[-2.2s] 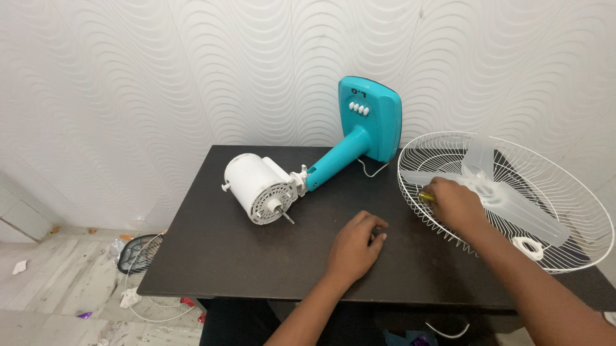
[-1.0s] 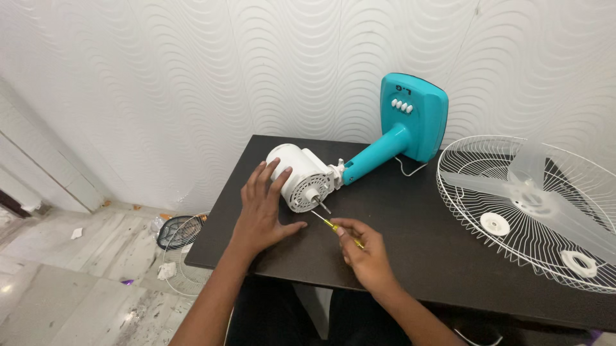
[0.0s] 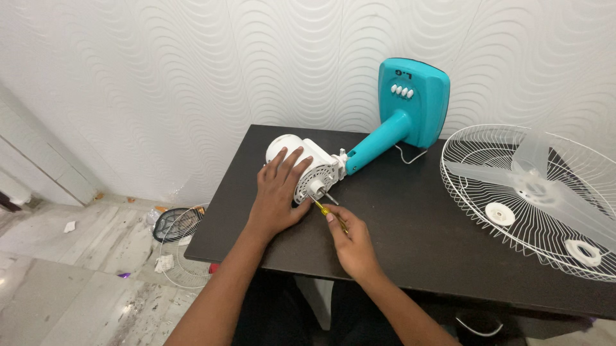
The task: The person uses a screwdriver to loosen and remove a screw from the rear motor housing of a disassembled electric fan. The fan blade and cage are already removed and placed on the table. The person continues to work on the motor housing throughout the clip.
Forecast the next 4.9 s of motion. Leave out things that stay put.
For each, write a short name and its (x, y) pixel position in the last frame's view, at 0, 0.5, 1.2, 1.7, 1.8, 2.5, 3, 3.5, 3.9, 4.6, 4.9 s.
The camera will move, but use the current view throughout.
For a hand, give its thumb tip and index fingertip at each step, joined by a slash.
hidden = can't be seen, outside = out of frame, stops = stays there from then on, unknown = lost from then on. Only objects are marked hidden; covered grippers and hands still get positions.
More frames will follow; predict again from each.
yellow-handled screwdriver: (328, 214) (328, 212) (330, 217) (324, 213) (324, 214) (317, 210) (312, 207) stops
left hand: (311, 200)/(309, 159) (305, 202)/(310, 159) (301, 203)/(311, 160) (302, 202)/(311, 160) (302, 201)/(311, 160) (297, 194)/(308, 160) (301, 180)/(311, 161) (318, 169)/(317, 148) (320, 166)/(320, 157) stops
right hand: (329, 217)/(324, 212) (333, 210)/(323, 216) (327, 222)/(326, 204) (325, 220)/(325, 208) (324, 220)/(324, 206) (331, 223)/(319, 200) (310, 213)/(313, 200) (314, 211)/(316, 210) (312, 211)/(318, 203) (320, 217)/(311, 196) (308, 212)/(317, 202)

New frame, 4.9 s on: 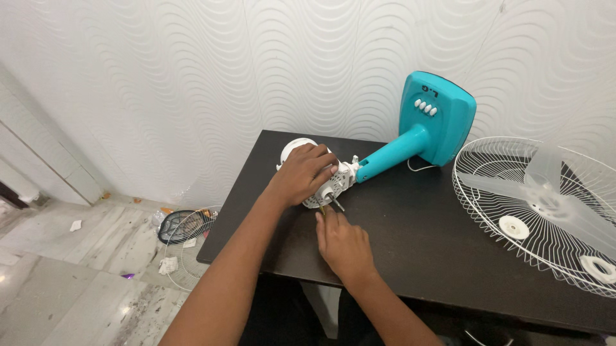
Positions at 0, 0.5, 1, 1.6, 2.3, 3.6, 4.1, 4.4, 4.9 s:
yellow-handled screwdriver: (322, 211) hidden hidden (335, 215) (335, 225) (336, 220) stops
left hand: (335, 170)/(334, 163) (335, 168)/(332, 162) (305, 175)/(303, 162) (314, 213)/(318, 208) (316, 206)/(325, 209) (332, 206)/(337, 210) (332, 207)/(337, 210) (332, 206)/(335, 214) (328, 207)/(335, 208)
right hand: (318, 218)/(327, 209) (333, 222)/(325, 201) (326, 224)/(327, 206) (329, 231)/(323, 205) (334, 233)/(335, 218) (340, 230)/(343, 215) (341, 227)/(344, 215) (339, 231)/(343, 215) (338, 226)/(340, 218)

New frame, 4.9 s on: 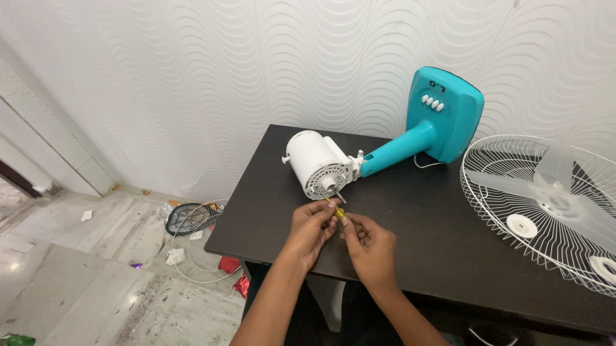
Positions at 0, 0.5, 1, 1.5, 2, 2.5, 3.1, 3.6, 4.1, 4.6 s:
yellow-handled screwdriver: (340, 213) (342, 215) (340, 211) (339, 211) (339, 208) (336, 208) (332, 212) (336, 208) (335, 209) (329, 207)
left hand: (334, 202)/(341, 203) (333, 198)/(334, 204) (330, 197)/(335, 200) (331, 197)/(334, 203) (331, 197)/(335, 200) (301, 157)/(290, 133) stops
right hand: (344, 220)/(345, 212) (342, 226)/(344, 209) (345, 220)/(348, 208) (343, 223)/(343, 207) (344, 216)/(344, 218) (340, 217)/(344, 215) (334, 227)/(341, 217) (339, 221)/(339, 199) (342, 227)/(333, 211) (332, 225)/(329, 208)

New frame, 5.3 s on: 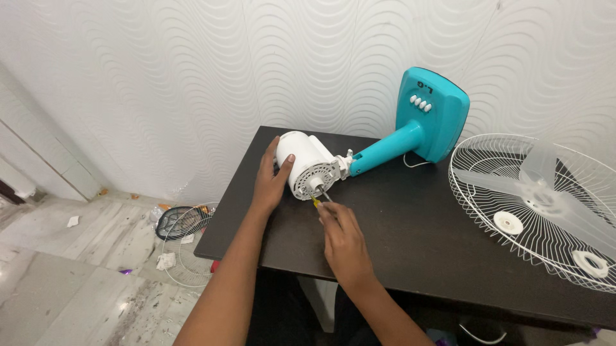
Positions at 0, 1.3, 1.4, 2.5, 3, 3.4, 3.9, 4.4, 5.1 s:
yellow-handled screwdriver: (319, 206) (328, 214) (328, 213) (325, 212) (325, 212) (326, 215) (328, 215) stops
left hand: (291, 155)/(277, 138) (317, 199)/(324, 213) (317, 201)/(324, 214) (319, 199)/(328, 208) (318, 196)/(324, 207) (320, 195)/(324, 206) (321, 195)/(324, 206) (319, 197)/(326, 205) (318, 197)/(320, 203)
right hand: (322, 221)/(318, 205) (325, 219)/(327, 206) (328, 219)/(328, 205) (327, 218)/(325, 201) (330, 218)/(331, 208) (323, 222)/(323, 210) (325, 222)/(326, 209) (327, 217)/(330, 207) (328, 219)/(328, 205)

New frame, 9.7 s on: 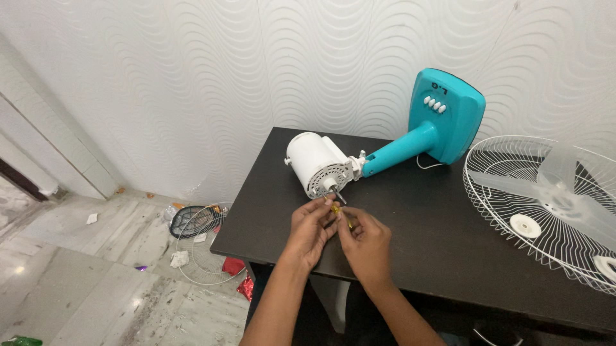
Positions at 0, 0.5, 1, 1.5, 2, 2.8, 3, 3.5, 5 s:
yellow-handled screwdriver: (340, 212) (339, 211) (339, 213) (339, 217) (339, 211) (344, 209) (348, 202) (348, 190) (340, 166)
left hand: (329, 201)/(335, 198) (329, 200)/(336, 201) (329, 201)/(337, 199) (330, 201)/(336, 200) (329, 201)/(335, 198) (325, 200)/(331, 202) (317, 204)/(307, 195) (315, 200)/(313, 192) (315, 200)/(314, 189)
right hand: (339, 216)/(342, 207) (339, 217)/(342, 209) (337, 219)/(338, 209) (335, 223)/(340, 204) (342, 223)/(339, 212) (345, 216)/(348, 204) (352, 214)/(356, 200) (353, 196)/(354, 185) (343, 157)/(344, 157)

